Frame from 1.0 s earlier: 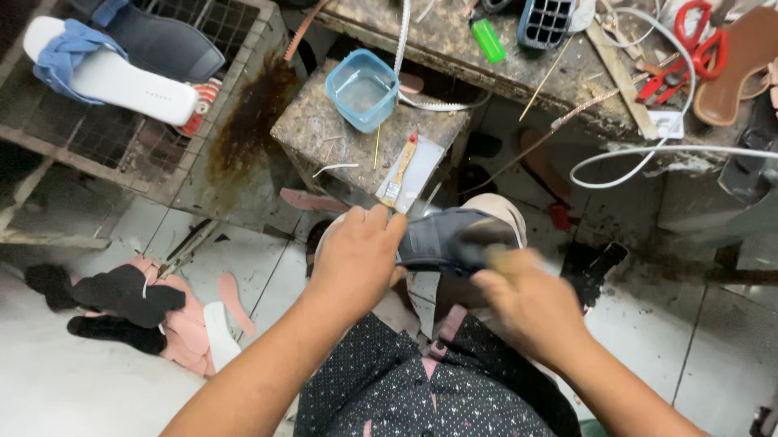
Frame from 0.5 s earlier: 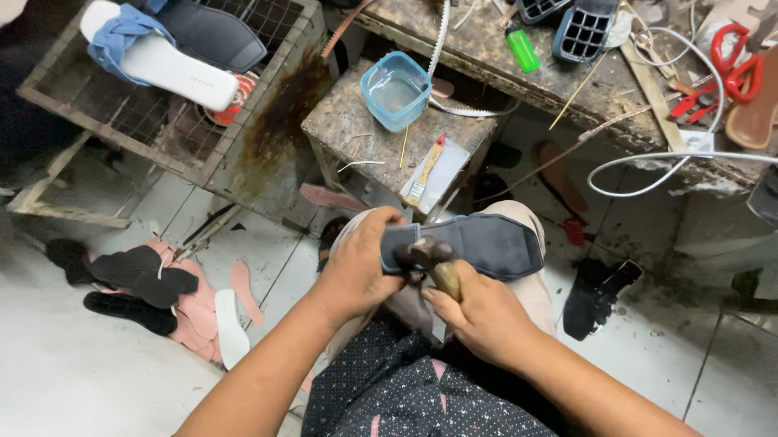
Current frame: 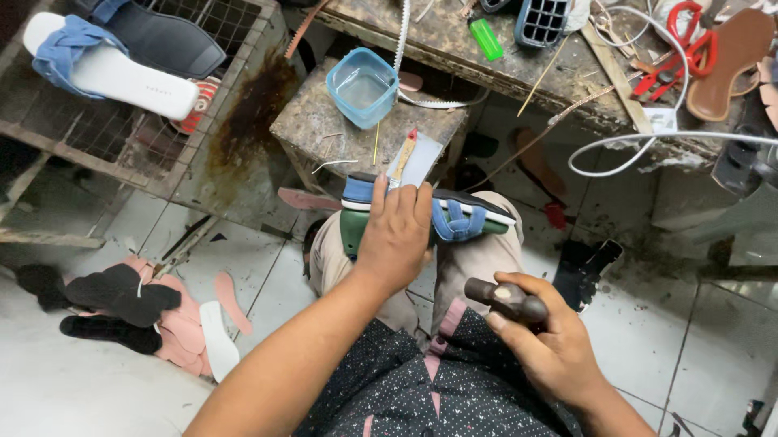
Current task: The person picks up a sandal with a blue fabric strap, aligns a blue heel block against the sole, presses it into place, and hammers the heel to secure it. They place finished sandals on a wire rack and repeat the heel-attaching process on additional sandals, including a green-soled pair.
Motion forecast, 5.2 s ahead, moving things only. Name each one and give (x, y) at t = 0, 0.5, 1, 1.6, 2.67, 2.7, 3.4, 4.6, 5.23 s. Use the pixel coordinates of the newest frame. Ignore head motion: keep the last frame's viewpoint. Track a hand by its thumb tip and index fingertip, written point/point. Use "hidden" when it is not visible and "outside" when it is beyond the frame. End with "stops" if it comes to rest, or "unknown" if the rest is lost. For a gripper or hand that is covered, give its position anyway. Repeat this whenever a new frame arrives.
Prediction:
blue-strap sandal on green shoe last: (428, 218) (368, 296) (367, 302) (366, 303) (342, 299) (345, 299) (371, 313) (403, 301) (404, 293)
ball-peen hammer: (508, 301) (465, 288) (438, 280) (434, 267) (432, 276) (435, 273) (468, 281) (506, 320) (499, 314)
left hand: (428, 238)/(425, 181) (341, 273)/(381, 270) (341, 290)/(380, 289) (339, 297)/(379, 283) (303, 275)/(360, 249) (311, 277)/(363, 247) (375, 285)/(394, 240) (458, 340)/(465, 298) (434, 323)/(426, 275)
right hand: (500, 324)/(503, 280) (455, 305)/(460, 279) (426, 294)/(432, 275) (422, 283)/(427, 265) (428, 297)/(429, 276) (428, 295)/(429, 275) (458, 301)/(459, 268) (482, 340)/(504, 295) (476, 326)/(507, 271)

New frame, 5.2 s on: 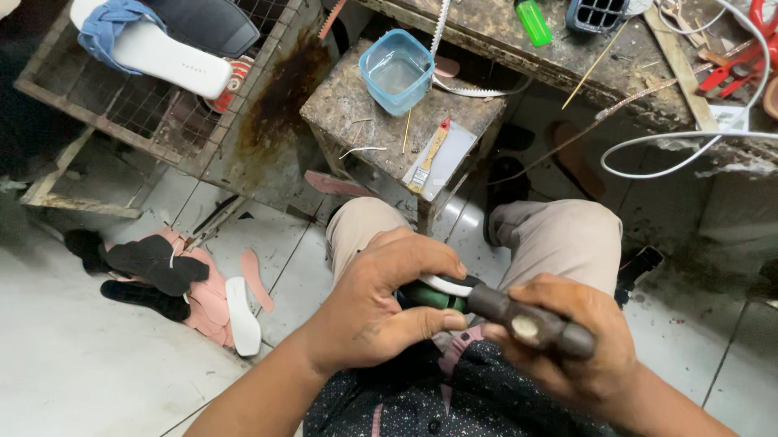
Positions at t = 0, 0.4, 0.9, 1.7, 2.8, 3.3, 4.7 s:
blue-strap sandal on green shoe last: (428, 294) (435, 296) (427, 277) (415, 260) (421, 266) (424, 275) (408, 258)
ball-peen hammer: (529, 324) (555, 315) (531, 320) (513, 304) (519, 319) (566, 284) (510, 244)
left hand: (458, 329)/(453, 277) (485, 331)/(472, 282) (466, 310)/(472, 268) (453, 282)/(455, 240) (480, 281)/(461, 248) (458, 301)/(436, 257) (438, 302)/(431, 214)
right hand: (503, 334)/(541, 280) (524, 334)/(546, 290) (491, 328)/(530, 289) (469, 304)/(514, 272) (476, 317)/(524, 284) (526, 305)/(552, 263) (494, 264)/(494, 237)

